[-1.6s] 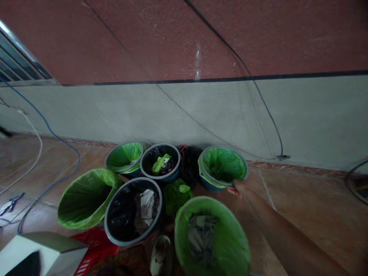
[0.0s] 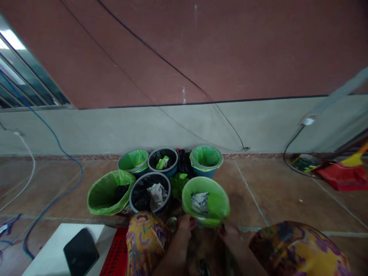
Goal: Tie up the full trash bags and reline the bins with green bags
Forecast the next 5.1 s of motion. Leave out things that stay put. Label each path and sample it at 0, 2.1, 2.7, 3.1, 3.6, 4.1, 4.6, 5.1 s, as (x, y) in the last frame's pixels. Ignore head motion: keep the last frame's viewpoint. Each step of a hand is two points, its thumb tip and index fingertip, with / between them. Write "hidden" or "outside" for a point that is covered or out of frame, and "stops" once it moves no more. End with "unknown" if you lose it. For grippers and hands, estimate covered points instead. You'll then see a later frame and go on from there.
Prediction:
green drawstring bag of paper trash: (205, 201) (204, 204) (205, 197) (206, 197) (209, 200) (212, 198) stops

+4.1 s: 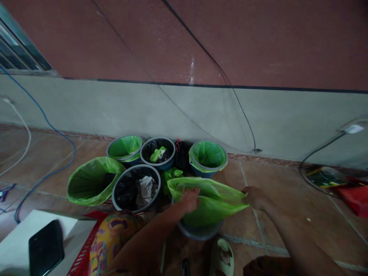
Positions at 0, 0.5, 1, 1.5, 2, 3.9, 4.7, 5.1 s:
green drawstring bag of paper trash: (206, 202) (202, 202) (205, 203) (209, 207) (203, 207) (201, 208) (201, 209) (204, 211)
left hand: (199, 202)/(200, 192) (200, 206)/(201, 206) (202, 204)/(204, 206) (200, 196)/(203, 201) (199, 186)/(201, 190) (197, 180)/(202, 168) (195, 184)/(197, 181) (208, 194)/(207, 194)
right hand: (244, 201)/(241, 197) (208, 185)/(206, 177) (211, 182)/(210, 184) (209, 178)/(210, 182) (208, 177)/(211, 181) (196, 191)/(198, 194) (196, 183)/(195, 193) (203, 177)/(200, 187)

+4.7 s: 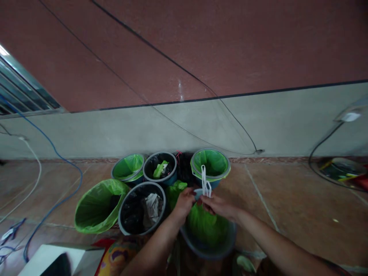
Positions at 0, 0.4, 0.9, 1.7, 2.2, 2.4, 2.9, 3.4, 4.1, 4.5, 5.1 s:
left hand: (198, 197)/(199, 193) (212, 206)/(212, 206) (198, 195)/(201, 200) (205, 201)/(205, 209) (201, 206)/(205, 206) (200, 206)/(208, 204) (199, 202)/(205, 195) (205, 199)/(207, 200) (204, 201)/(206, 203) (207, 203)/(210, 205) (201, 194)/(201, 201)
right hand: (198, 195)/(199, 206) (204, 188)/(204, 199) (206, 186)/(204, 194) (209, 204)/(207, 206) (209, 205)/(212, 210) (207, 201)/(200, 201) (203, 201)/(198, 202) (207, 195)/(205, 197) (212, 191)/(215, 198) (206, 196)/(208, 198) (207, 189)/(208, 189)

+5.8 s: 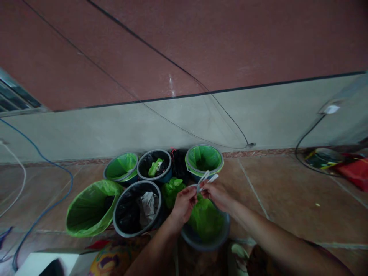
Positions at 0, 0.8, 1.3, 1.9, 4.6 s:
green drawstring bag of paper trash: (206, 217) (204, 218) (203, 217) (207, 221) (176, 159)
right hand: (202, 188)/(201, 188) (199, 191)/(198, 197) (201, 196)/(202, 201) (196, 194)/(197, 198) (179, 159)/(182, 151)

